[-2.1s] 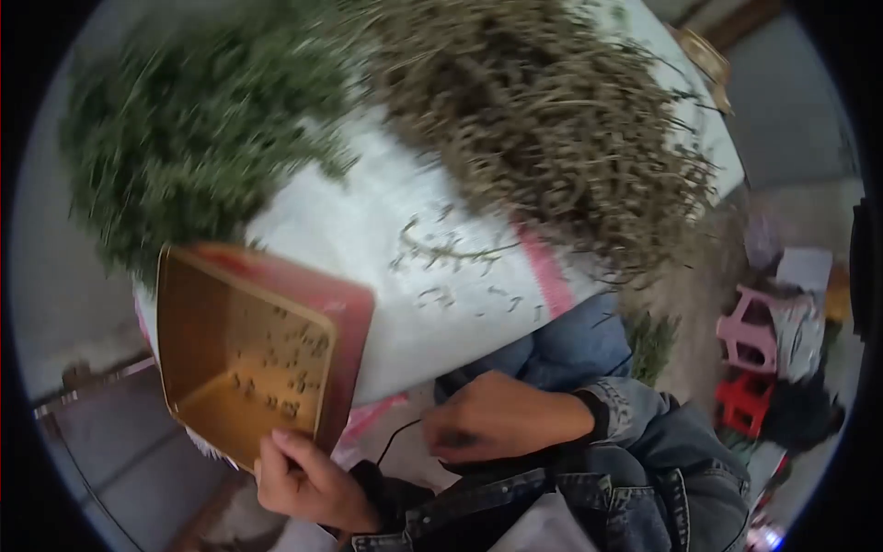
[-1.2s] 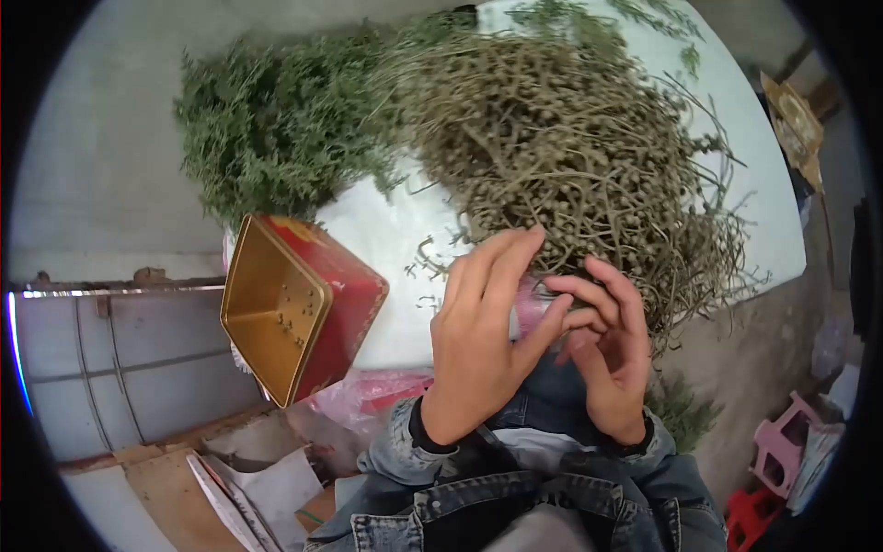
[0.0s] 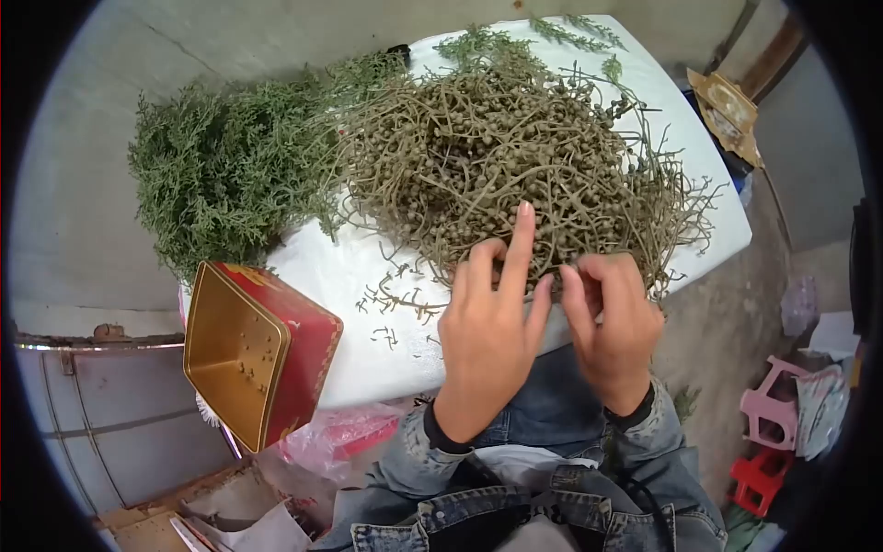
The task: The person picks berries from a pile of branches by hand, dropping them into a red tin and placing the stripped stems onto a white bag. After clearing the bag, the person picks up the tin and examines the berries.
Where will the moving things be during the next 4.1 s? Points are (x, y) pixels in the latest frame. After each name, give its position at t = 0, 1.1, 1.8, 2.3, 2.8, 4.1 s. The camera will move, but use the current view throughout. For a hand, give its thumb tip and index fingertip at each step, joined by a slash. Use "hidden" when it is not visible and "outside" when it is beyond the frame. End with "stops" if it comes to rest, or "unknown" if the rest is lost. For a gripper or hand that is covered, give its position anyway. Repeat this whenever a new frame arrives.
left hand: (538, 281)/(529, 214) (538, 284)/(533, 220) (529, 260)/(528, 205) (522, 289)/(516, 232) (545, 277)/(527, 249) (550, 315)/(536, 330)
right hand: (574, 272)/(586, 263) (554, 307)/(562, 317) (559, 377)/(557, 390) (587, 304)/(562, 323) (619, 282)/(574, 292) (541, 268)/(535, 278)

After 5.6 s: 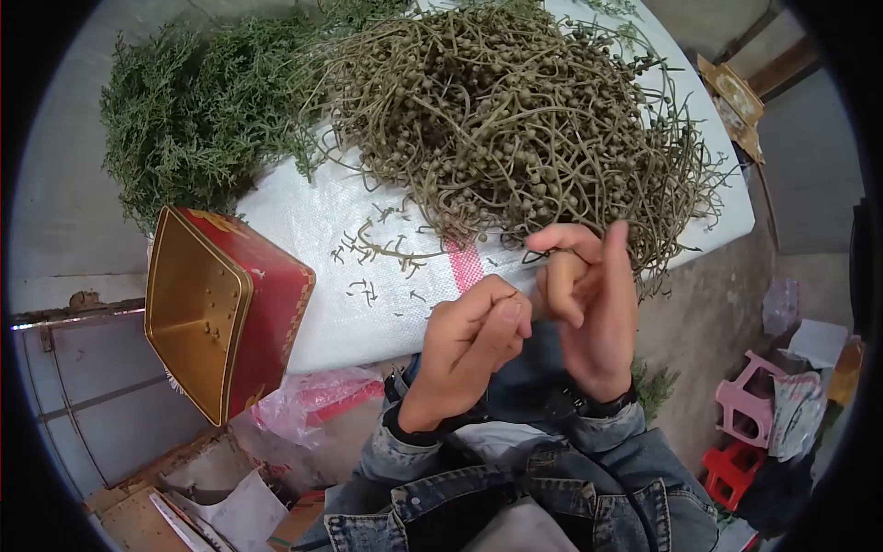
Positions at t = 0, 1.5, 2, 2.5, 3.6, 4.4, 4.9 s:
left hand: (513, 306)/(529, 318) (441, 347)/(462, 347) (418, 331)/(449, 348) (450, 362)/(449, 396) (475, 378)/(455, 402) (455, 358)/(446, 395) (467, 362)/(458, 404)
right hand: (582, 237)/(543, 248) (463, 338)/(461, 322) (454, 358)/(481, 333) (456, 389)/(479, 370) (468, 397)/(488, 377) (467, 389)/(469, 377) (469, 390)/(496, 389)

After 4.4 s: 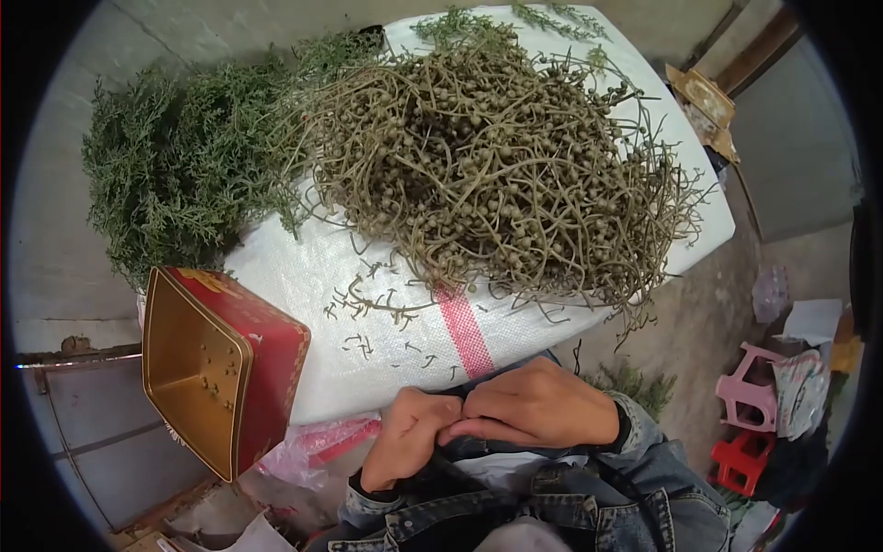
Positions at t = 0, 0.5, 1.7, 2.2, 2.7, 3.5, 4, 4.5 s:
left hand: (456, 404)/(450, 438) (468, 406)/(462, 445) (400, 312)/(393, 339) (419, 301)/(425, 335) (410, 343)/(423, 356) (427, 347)/(434, 365) (430, 359)/(433, 375) (393, 345)/(410, 384)
right hand: (471, 433)/(471, 420) (472, 432)/(498, 428) (476, 376)/(506, 382) (454, 318)/(469, 353) (423, 331)/(431, 368) (458, 331)/(460, 369) (417, 326)/(433, 366) (426, 316)/(430, 363)

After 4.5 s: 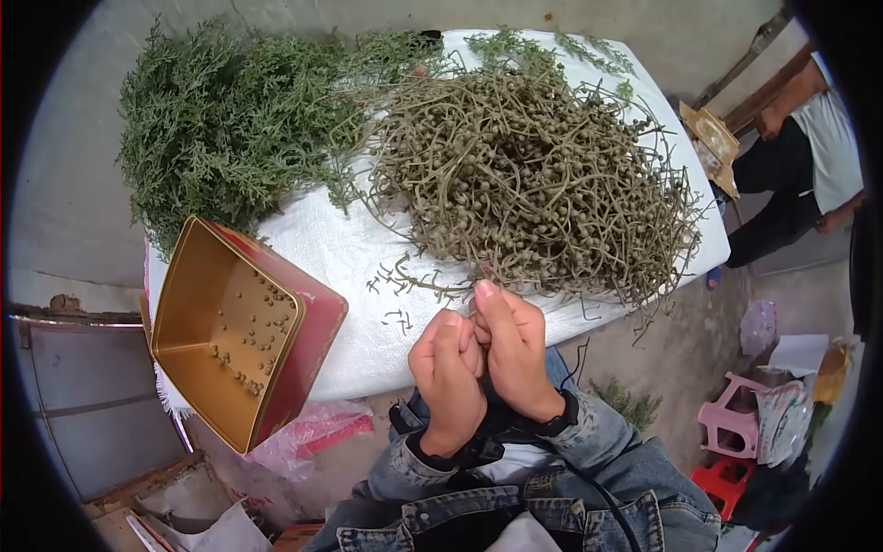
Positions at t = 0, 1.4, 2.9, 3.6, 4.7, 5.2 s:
left hand: (445, 315)/(458, 353) (478, 300)/(473, 327) (486, 310)/(489, 348) (445, 312)/(447, 347) (550, 267)/(531, 269) (529, 308)/(511, 300)
right hand: (485, 288)/(482, 332) (498, 317)/(505, 328) (523, 295)/(511, 333) (496, 281)/(486, 315) (492, 309)/(477, 303) (517, 328)/(512, 357)

